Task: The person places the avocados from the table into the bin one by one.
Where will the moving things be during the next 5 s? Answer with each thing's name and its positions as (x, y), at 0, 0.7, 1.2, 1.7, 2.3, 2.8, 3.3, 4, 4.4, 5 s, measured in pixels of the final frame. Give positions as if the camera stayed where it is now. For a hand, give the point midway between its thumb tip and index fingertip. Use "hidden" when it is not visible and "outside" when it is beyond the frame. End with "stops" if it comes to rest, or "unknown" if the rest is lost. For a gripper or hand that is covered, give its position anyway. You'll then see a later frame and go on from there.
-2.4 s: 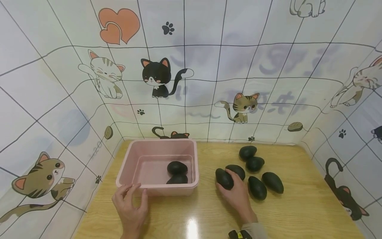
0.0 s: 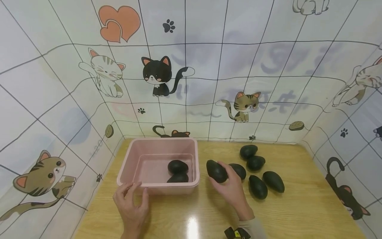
dark green avocado: (217, 171) (211, 171) (205, 170) (199, 171) (192, 171) (188, 170) (185, 168) (184, 175) stops
right hand: (216, 170) (210, 171) (203, 169) (197, 170) (189, 171) (185, 170) (181, 167) (184, 170) (189, 171) (195, 173)

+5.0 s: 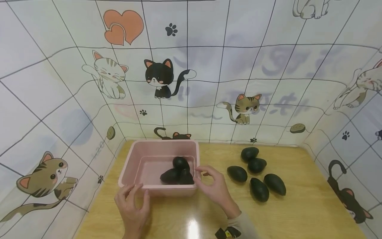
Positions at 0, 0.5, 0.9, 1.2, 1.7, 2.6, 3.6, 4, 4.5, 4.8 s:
right hand: (197, 175) (201, 178) (204, 178) (208, 177) (219, 177) (228, 179) (230, 182) (231, 183) (233, 186) (235, 188)

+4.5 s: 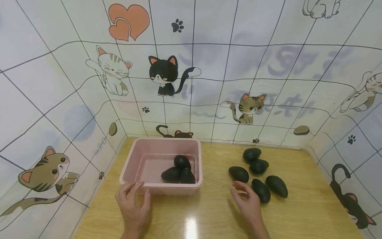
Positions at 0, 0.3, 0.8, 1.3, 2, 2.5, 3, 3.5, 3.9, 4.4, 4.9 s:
right hand: (235, 186) (237, 188) (244, 190) (254, 190) (265, 191) stops

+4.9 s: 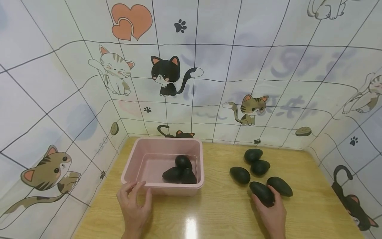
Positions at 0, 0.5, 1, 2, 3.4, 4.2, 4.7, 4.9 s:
dark green avocado: (262, 193) (260, 191) (260, 189) (257, 183) (241, 175) (233, 173) (229, 174) (227, 174)
right hand: (264, 190) (262, 188) (261, 187) (258, 181) (243, 173) (235, 172) (231, 173) (229, 172)

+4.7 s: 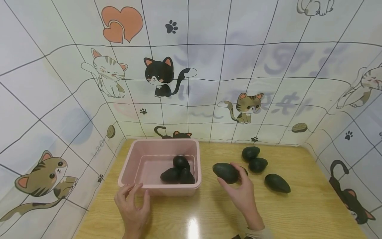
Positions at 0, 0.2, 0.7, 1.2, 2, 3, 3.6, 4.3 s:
dark green avocado: (226, 173) (223, 173) (220, 173) (215, 172) (207, 175) (198, 174) (190, 175) (185, 173)
right hand: (227, 171) (225, 171) (222, 171) (217, 171) (208, 174) (199, 173) (191, 174) (186, 173)

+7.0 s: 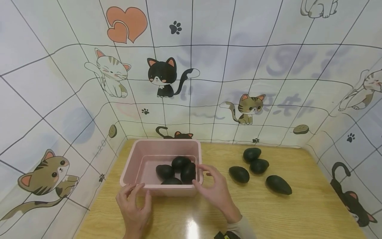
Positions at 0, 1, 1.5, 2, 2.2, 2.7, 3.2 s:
right hand: (198, 174) (213, 176) (220, 176) (227, 176) (230, 177) (236, 175) (241, 174)

